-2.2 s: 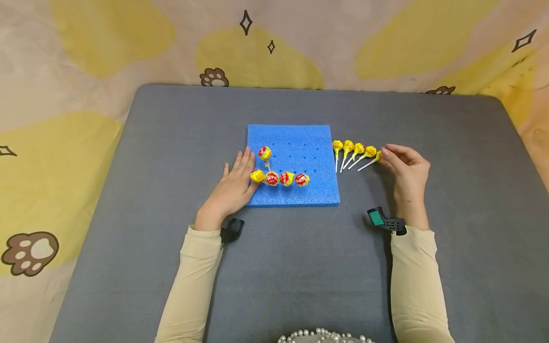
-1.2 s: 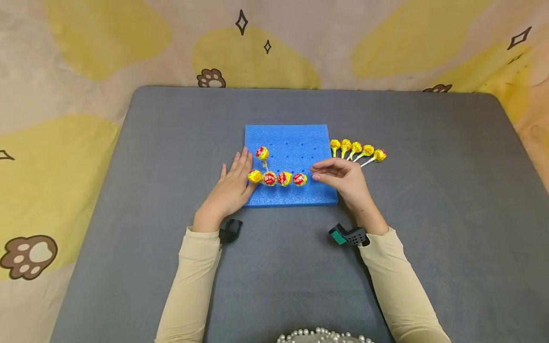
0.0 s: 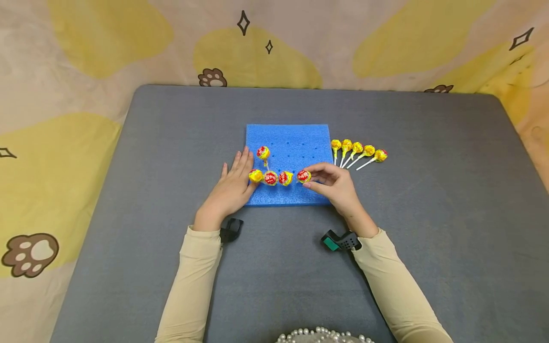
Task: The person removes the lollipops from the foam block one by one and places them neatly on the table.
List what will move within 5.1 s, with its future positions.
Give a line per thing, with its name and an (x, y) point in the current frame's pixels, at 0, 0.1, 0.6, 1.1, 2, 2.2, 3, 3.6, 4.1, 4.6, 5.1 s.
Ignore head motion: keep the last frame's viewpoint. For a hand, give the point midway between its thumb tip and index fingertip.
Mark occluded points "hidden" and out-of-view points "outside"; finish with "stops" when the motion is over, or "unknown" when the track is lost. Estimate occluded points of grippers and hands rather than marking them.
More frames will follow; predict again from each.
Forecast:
yellow and red lollipop: (304, 177) (305, 176) (310, 172) (319, 172) (350, 173) (349, 171) (342, 174) stops
right hand: (302, 179) (302, 178) (311, 172) (319, 172) (352, 170) (349, 170) (341, 173) (343, 174) stops

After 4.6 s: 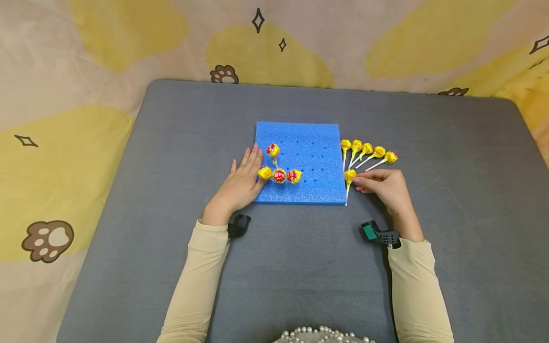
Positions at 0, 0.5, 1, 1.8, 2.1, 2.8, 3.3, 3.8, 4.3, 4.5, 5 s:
yellow and red lollipop: (294, 176) (294, 176) (294, 176) (294, 176) (294, 176) (295, 176) (295, 176) (296, 175) (302, 170) stops
right hand: (352, 178) (353, 178) (355, 177) (343, 175) (323, 177) (294, 178) (294, 178) (296, 177) (301, 171) (302, 169) (302, 167)

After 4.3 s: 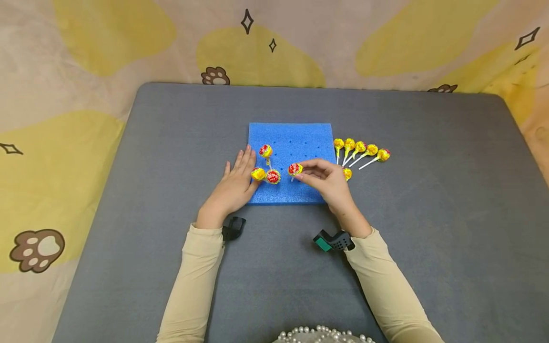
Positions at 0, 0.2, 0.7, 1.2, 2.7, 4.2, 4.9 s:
yellow and red lollipop: (295, 171) (296, 169) (296, 168) (296, 167) (360, 166) (360, 177) (360, 181)
right hand: (294, 172) (295, 169) (296, 167) (297, 166) (362, 161) (358, 175) (364, 174)

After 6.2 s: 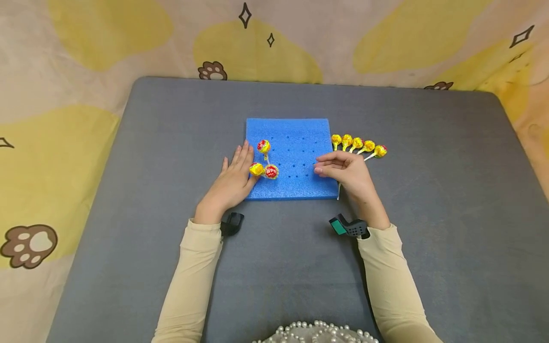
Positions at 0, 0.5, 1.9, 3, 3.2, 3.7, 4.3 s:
yellow and red lollipop: (271, 171) (271, 171) (272, 172) (288, 156) (292, 155) (326, 154) (368, 152)
right hand: (315, 165) (291, 163) (269, 171) (288, 156) (293, 154) (329, 153) (370, 151)

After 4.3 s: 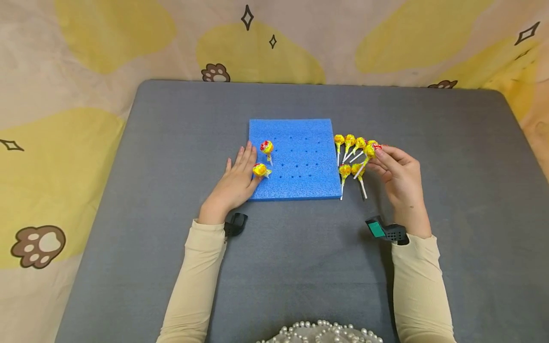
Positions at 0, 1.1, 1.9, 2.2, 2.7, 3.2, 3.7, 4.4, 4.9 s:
yellow and red lollipop: (371, 152) (371, 171) (371, 169) (371, 171) (366, 181) (374, 170) stops
right hand: (373, 150) (371, 167) (371, 166) (371, 169) (367, 178) (375, 169) (372, 169) (377, 168) (375, 161)

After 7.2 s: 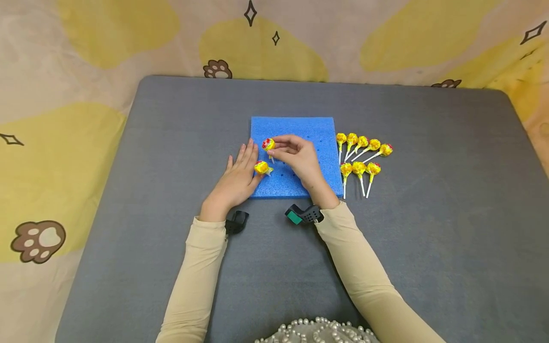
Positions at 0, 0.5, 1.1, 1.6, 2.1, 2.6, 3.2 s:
yellow and red lollipop: (269, 146) (271, 145) (284, 138) (292, 143) (305, 154) (336, 155) (385, 142)
right hand: (267, 146) (269, 146) (282, 140) (292, 145) (306, 155) (336, 155) (383, 142)

